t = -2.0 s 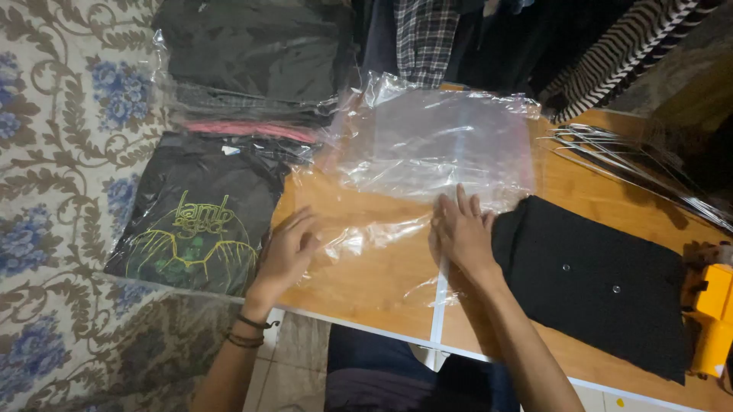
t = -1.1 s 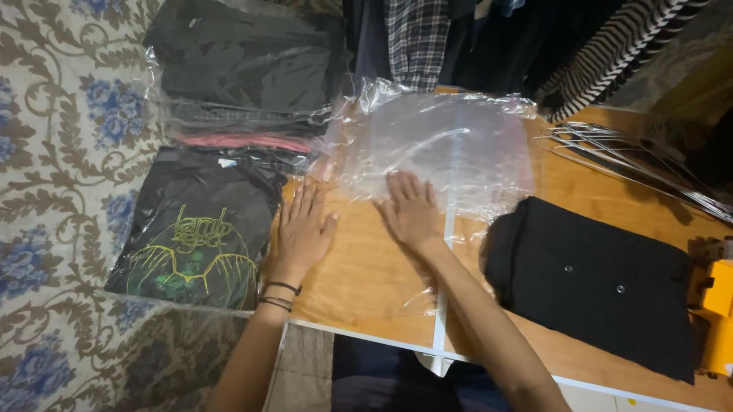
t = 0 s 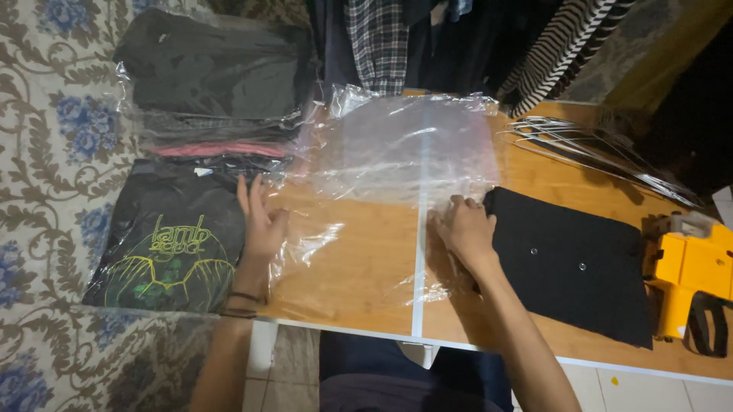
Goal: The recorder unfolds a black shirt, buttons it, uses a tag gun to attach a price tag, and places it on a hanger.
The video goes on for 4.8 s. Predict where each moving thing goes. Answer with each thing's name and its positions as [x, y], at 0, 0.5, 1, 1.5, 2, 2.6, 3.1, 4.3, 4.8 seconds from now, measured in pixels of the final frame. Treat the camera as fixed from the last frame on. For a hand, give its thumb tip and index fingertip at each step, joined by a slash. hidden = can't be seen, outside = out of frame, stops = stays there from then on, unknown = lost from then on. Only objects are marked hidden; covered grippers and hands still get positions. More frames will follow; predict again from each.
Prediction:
clear plastic bag: [361, 254] [365, 258] [364, 259] [363, 232] [427, 125] [437, 127] [423, 150] stops
left hand: [283, 210]/[260, 175] [286, 232]/[260, 197] [288, 246]/[266, 215] [268, 230]/[234, 199] [329, 117]/[297, 66] [364, 93]/[356, 76] [350, 112]/[344, 102] [404, 167]/[409, 146] [446, 237]/[455, 213]
right hand: [435, 218]/[454, 198] [440, 219]/[464, 201] [442, 211]/[449, 208] [453, 194]/[464, 179] [538, 133]/[547, 126] [529, 137]/[533, 132] [515, 146]/[523, 133] [519, 172]/[535, 149] [459, 292]/[496, 250]

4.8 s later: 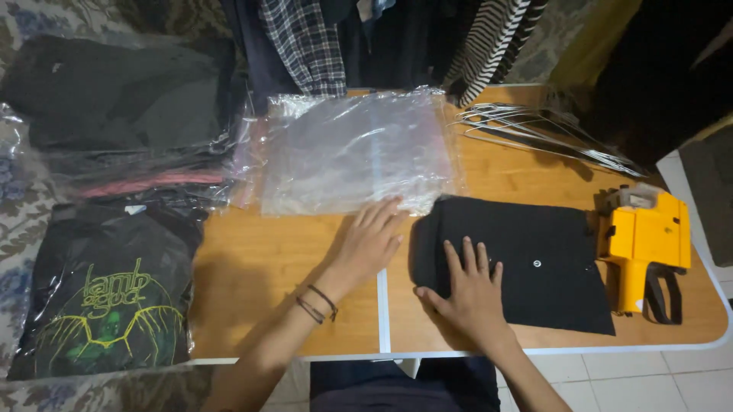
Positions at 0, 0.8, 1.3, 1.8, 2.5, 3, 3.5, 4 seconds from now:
black shirt with white logo: [513, 261] [437, 291] [397, 283] [344, 283] [343, 289] [339, 287] [389, 280] [412, 281]
left hand: [399, 237]/[405, 212] [334, 243]/[330, 226] [325, 309]/[305, 294] [262, 306]/[247, 295] [294, 327]/[267, 327] [325, 324]/[311, 321] [534, 309]/[519, 295] [604, 322]/[597, 308]
right hand: [420, 290]/[451, 242] [343, 330]/[370, 275] [378, 308]/[377, 270] [323, 301]/[314, 270] [297, 246]/[267, 234] [327, 221]/[314, 215] [509, 181]/[486, 174] [567, 217]/[560, 202]

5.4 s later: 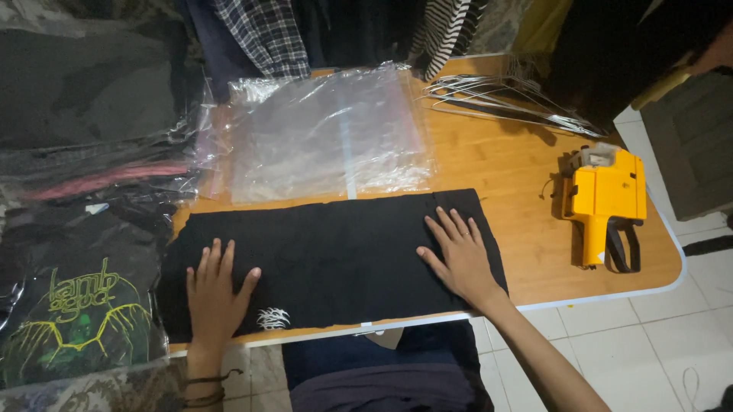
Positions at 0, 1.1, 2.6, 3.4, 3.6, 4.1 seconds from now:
black shirt with white logo: [338, 261] [349, 261] [359, 251] [336, 260] stops
left hand: [257, 272]/[229, 243] [446, 207]/[459, 203] [485, 253]/[495, 222] [250, 257]/[232, 225] [237, 240]/[218, 217] [232, 239]/[222, 233]
right hand: [421, 250]/[430, 217] [460, 301]/[475, 269] [500, 270]/[522, 241] [440, 260]/[445, 234] [401, 248]/[407, 230] [291, 243]/[300, 227]

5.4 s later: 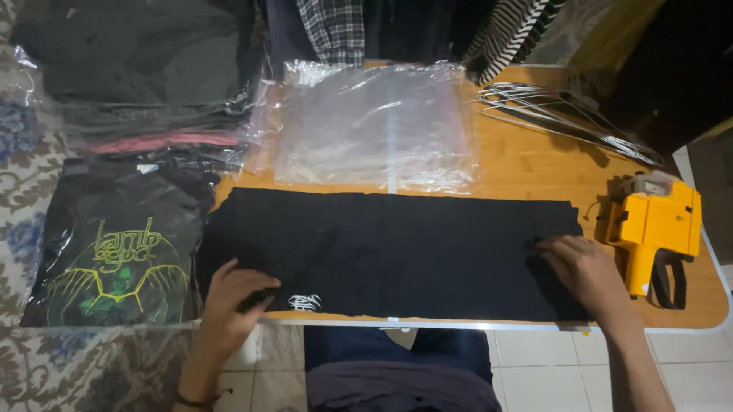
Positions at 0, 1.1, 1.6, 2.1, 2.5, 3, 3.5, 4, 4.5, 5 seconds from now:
black shirt with white logo: [395, 255] [399, 220] [398, 225] [400, 225] [397, 223] stops
left hand: [270, 300]/[273, 284] [279, 79]/[279, 69] [297, 87]/[296, 72] [304, 102]/[308, 69] [358, 135]/[345, 113] [342, 197]/[345, 183] [297, 286]/[315, 253] [304, 211]/[306, 192] [332, 194]/[328, 185] [309, 225]/[306, 218]
right hand: [547, 258]/[545, 244] [546, 147]/[549, 141] [533, 156]/[537, 152] [534, 161]/[536, 154] [543, 159]/[552, 145] [543, 166]/[542, 163] [526, 258]/[529, 241] [528, 260]/[532, 243] [526, 260]/[533, 243] [548, 276]/[547, 267]

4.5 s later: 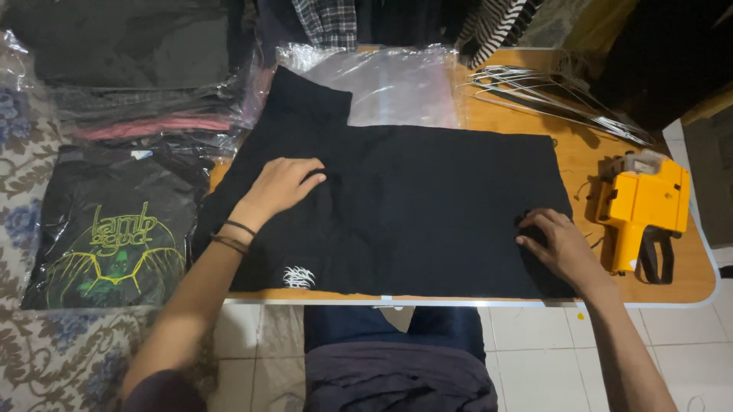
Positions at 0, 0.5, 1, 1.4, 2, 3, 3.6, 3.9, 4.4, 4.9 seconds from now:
black shirt with white logo: [389, 209] [385, 210] [387, 233] [387, 224] stops
left hand: [323, 178]/[320, 169] [299, 206]/[296, 200] [288, 348]/[264, 339] [318, 259]/[330, 256] [340, 191]/[322, 163] [369, 165]/[366, 141] [373, 163]/[362, 137] [373, 162]/[359, 136] [315, 205]/[311, 177] [334, 261]/[321, 229]
right hand: [517, 242]/[523, 226] [537, 257]/[536, 249] [560, 346]/[556, 332] [524, 292]/[522, 296] [360, 222]/[371, 185] [379, 178]/[382, 144] [493, 152]/[511, 127] [519, 148]/[543, 127] [509, 165]/[527, 143] [372, 277]/[381, 236]

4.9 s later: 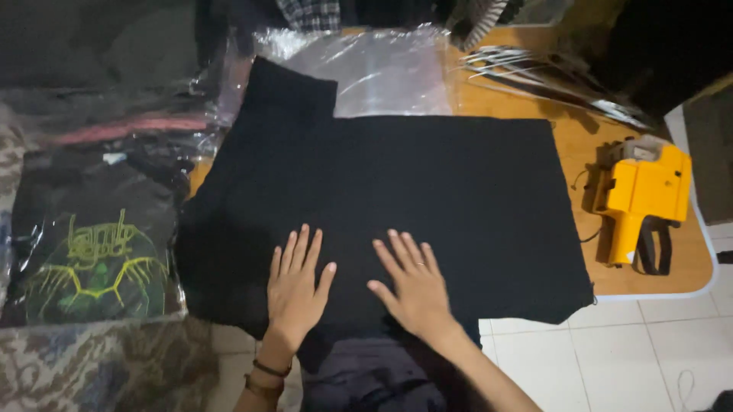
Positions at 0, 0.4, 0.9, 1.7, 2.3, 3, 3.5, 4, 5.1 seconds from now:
black shirt with white logo: [380, 220] [380, 220] [380, 220] [385, 229] [391, 225] [407, 219] [438, 227] [469, 233] [506, 230]
left hand: [331, 267]/[317, 233] [332, 269]/[311, 236] [271, 276]/[235, 255] [244, 332]/[227, 328] [297, 251]/[300, 239] [306, 248]/[301, 250] [299, 201]/[316, 187] [391, 117]/[391, 97] [503, 198]/[526, 192]
right hand: [371, 283]/[379, 240] [505, 272]/[528, 239] [521, 270]/[547, 239] [535, 298]/[541, 282] [407, 309]/[410, 238] [413, 227]/[397, 219] [513, 201]/[492, 192] [444, 199]/[485, 125] [556, 256]/[595, 254]

